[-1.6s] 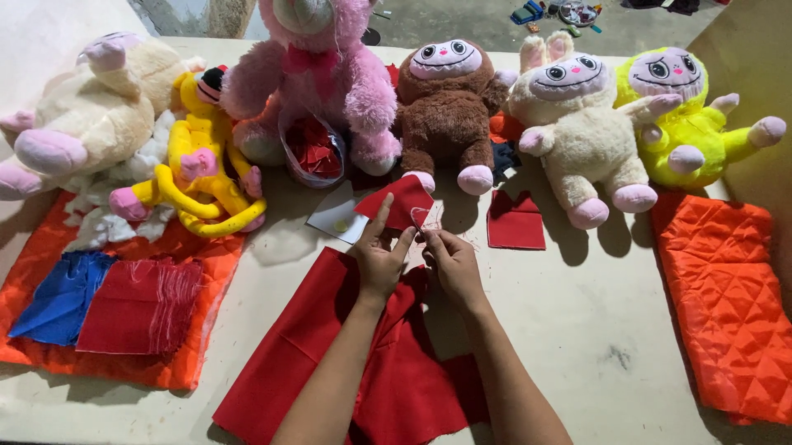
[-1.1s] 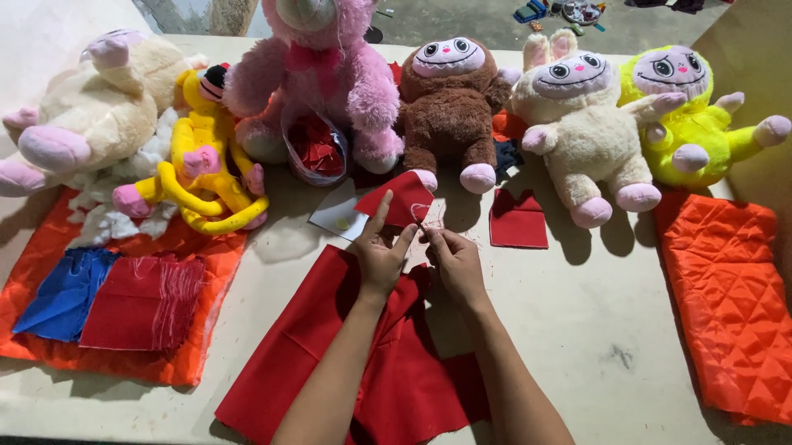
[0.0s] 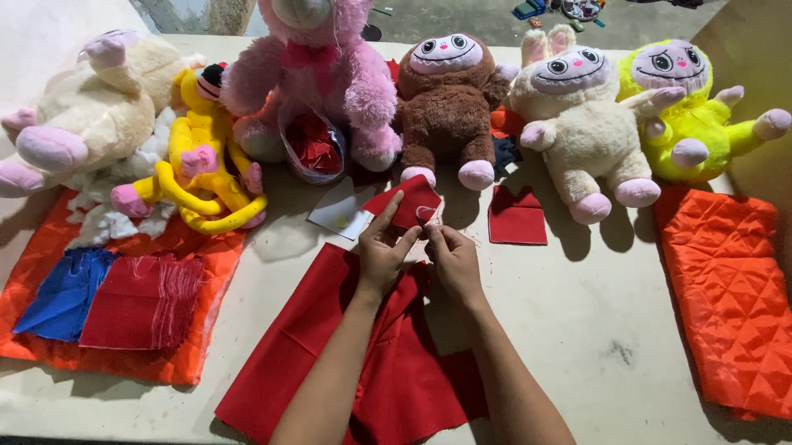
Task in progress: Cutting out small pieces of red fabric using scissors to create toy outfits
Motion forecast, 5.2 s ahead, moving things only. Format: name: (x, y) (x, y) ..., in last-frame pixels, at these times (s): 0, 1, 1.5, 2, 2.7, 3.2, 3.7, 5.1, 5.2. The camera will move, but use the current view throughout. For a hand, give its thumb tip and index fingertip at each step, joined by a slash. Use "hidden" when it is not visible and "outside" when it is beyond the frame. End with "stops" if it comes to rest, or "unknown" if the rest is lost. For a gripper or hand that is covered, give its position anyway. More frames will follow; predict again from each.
black thread snips: (433, 231) (432, 228) (432, 225) (435, 224) (448, 234) (463, 221) (450, 231) (442, 239) (442, 239)
left hand: (419, 230)/(397, 190) (421, 227)/(402, 194) (424, 228)/(402, 196) (429, 232)/(407, 200) (408, 223)/(391, 192) (406, 217)/(407, 197) (412, 226)/(403, 194) (426, 234)/(417, 198) (426, 234)/(417, 198)
right hand: (432, 224)/(420, 236) (432, 223)/(420, 236) (435, 223)/(421, 238) (443, 225)/(427, 237) (460, 218)/(442, 225) (454, 222)/(439, 208) (456, 221)/(444, 225) (444, 230)/(434, 244) (444, 230)/(435, 243)

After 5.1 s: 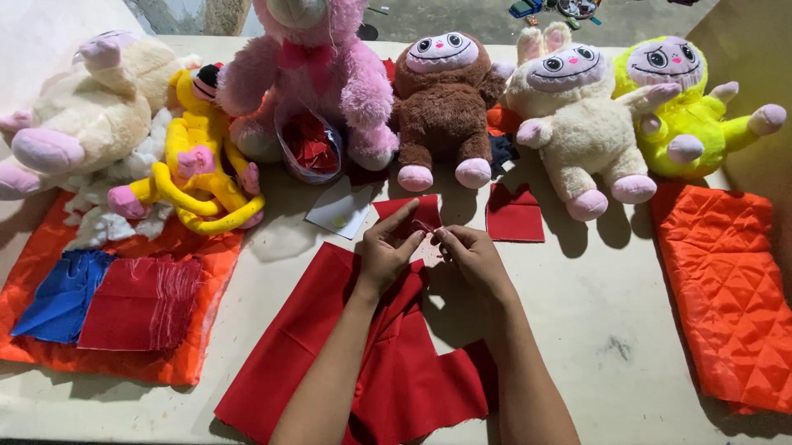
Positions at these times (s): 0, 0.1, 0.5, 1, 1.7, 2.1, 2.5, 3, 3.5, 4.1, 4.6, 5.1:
small red fabric piece: (410, 214) (409, 215) (408, 214) (410, 214) (414, 217) (417, 219) (419, 224) (420, 227) (404, 216) (434, 208) (422, 241) (400, 225)
black thread snips: (439, 239) (439, 238) (437, 237) (437, 239) (436, 239) (433, 241) (431, 246) (428, 247) (451, 223) (473, 214) (462, 226) (452, 218)
left hand: (423, 234)/(414, 197) (423, 233)/(414, 198) (423, 234)/(414, 198) (424, 235)/(416, 199) (429, 239)/(419, 199) (427, 243)/(422, 205) (426, 256)/(426, 217) (424, 259)/(425, 217) (415, 244)/(409, 202) (351, 187)/(355, 180) (445, 235)/(429, 183) (397, 214)/(396, 212)
right hand: (441, 230)/(431, 243) (441, 230)/(432, 242) (440, 231)/(431, 243) (441, 231)/(431, 242) (437, 229)/(429, 242) (435, 233)/(432, 251) (432, 236)/(433, 256) (430, 240)/(435, 260) (451, 227)/(440, 212) (463, 212)/(457, 228) (458, 222)/(438, 233) (434, 224)/(428, 212)

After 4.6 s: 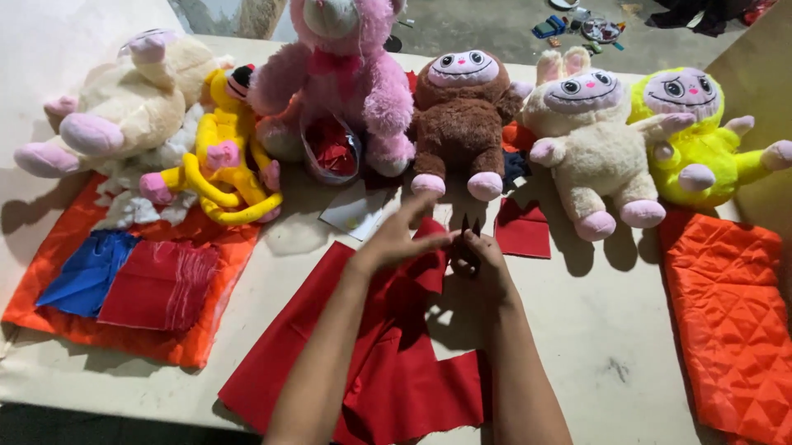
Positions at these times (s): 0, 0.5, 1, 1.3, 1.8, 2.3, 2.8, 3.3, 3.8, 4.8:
small red fabric piece: (431, 247) (410, 229) (437, 253) (432, 253) (488, 224) (518, 230) stops
black thread snips: (470, 235) (461, 226) (476, 227) (461, 232) (520, 217) (541, 226) (543, 224) (546, 224) (534, 227) (501, 235)
left hand: (454, 242)/(442, 191) (408, 219)/(408, 217) (425, 227)/(431, 221) (441, 239)/(434, 231) (421, 221)/(429, 226) (432, 232)/(435, 231) (433, 232)/(437, 230) (433, 233)/(437, 232) (468, 316)/(467, 277) (469, 370)/(464, 351)
right hand: (467, 231)/(447, 240) (444, 231)/(439, 219) (450, 231)/(458, 238) (435, 238)/(440, 241) (503, 212)/(504, 216) (533, 221)/(537, 220) (538, 226)/(541, 217) (543, 227)/(548, 216) (522, 209)/(533, 218) (488, 228)/(492, 241)

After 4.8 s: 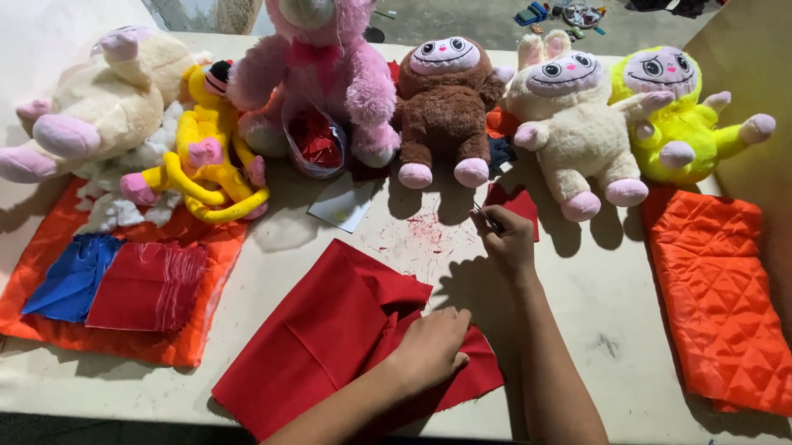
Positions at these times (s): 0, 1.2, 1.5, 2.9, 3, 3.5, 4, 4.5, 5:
black thread snips: (488, 220) (491, 232) (478, 239) (469, 235) (469, 235) (488, 231) (505, 224) stops
large red fabric sheet: (353, 340) (366, 314) (363, 323) (355, 321) stops
white paper template: (342, 203) (342, 203) (342, 203) (346, 205) (348, 203) (423, 255) (445, 269) (443, 265) (445, 262)
left hand: (462, 355)/(456, 336) (406, 334)/(390, 257) (394, 358)/(352, 283) (331, 214)/(307, 194) (336, 207)/(322, 193) (418, 254)/(405, 239) (467, 309)/(449, 276) (477, 314)/(447, 266) (477, 310)/(450, 268)
right hand: (474, 214)/(479, 226) (478, 248)/(489, 255) (463, 255)/(479, 262) (464, 241)/(462, 234) (464, 241)/(462, 233) (480, 236)/(477, 229) (498, 225)/(495, 221) stops

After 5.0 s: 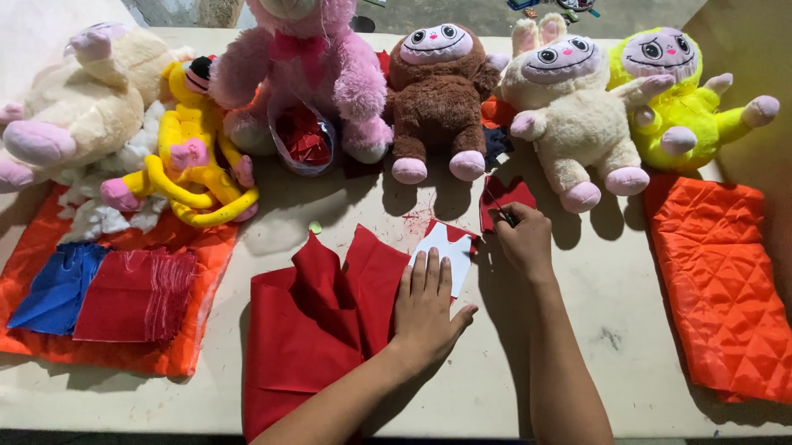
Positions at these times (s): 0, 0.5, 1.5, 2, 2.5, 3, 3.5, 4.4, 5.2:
black thread snips: (505, 216) (501, 217) (516, 212) (506, 214) (495, 250) (544, 218) (576, 193) (473, 221) (506, 216)
large red fabric sheet: (348, 320) (348, 320) (348, 320) (348, 320) (348, 325) (361, 328) (372, 323) stops
white paper template: (442, 258) (443, 257) (450, 269) (490, 296) (484, 298) (495, 265) (505, 208) (450, 280) (447, 275)
left hand: (476, 306)/(448, 264) (479, 305)/(450, 262) (472, 305)/(452, 270) (479, 300)/(479, 280) (450, 304)/(410, 259) (475, 340)/(463, 291) (467, 299)/(455, 257) (456, 297)/(453, 265) (467, 301)/(453, 269)
right hand: (498, 216)/(493, 214) (494, 214)/(491, 212) (506, 212)/(504, 211) (493, 210)/(495, 209) (501, 273)/(505, 270) (511, 234)/(529, 228) (542, 185)/(553, 187) (462, 222)/(461, 213) (495, 197)/(488, 199)

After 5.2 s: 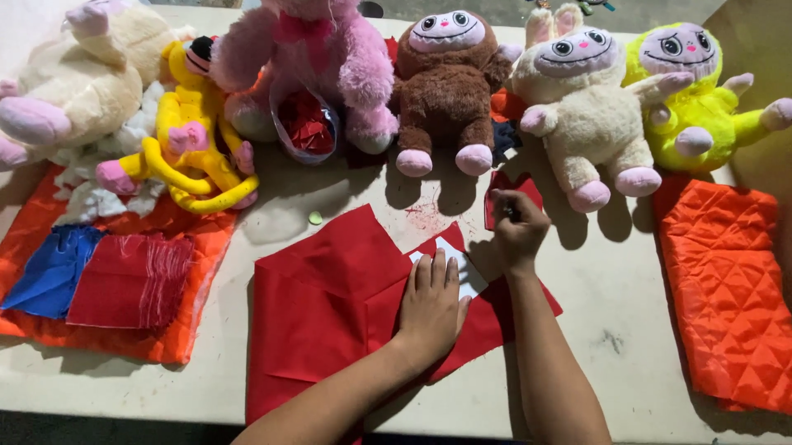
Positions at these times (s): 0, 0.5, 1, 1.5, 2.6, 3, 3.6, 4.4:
white paper template: (448, 271) (448, 270) (446, 268) (446, 268) (457, 257) (458, 269) (450, 270) (449, 271)
small light green chalk: (316, 218) (316, 218) (316, 218) (316, 218) (316, 218) hidden hidden (500, 227)
left hand: (468, 298)/(455, 265) (467, 298)/(454, 263) (465, 296)/(453, 261) (465, 297)/(455, 261) (455, 317)/(448, 287) (451, 315)/(446, 285) (458, 308)/(452, 265) (463, 297)/(457, 262)
right hand: (501, 194)/(494, 195) (513, 188)/(511, 199) (508, 188)/(508, 200) (500, 202)/(506, 187) (364, 231)/(358, 220) (313, 223)/(309, 225) (456, 217)/(451, 197) (497, 227)/(501, 219)

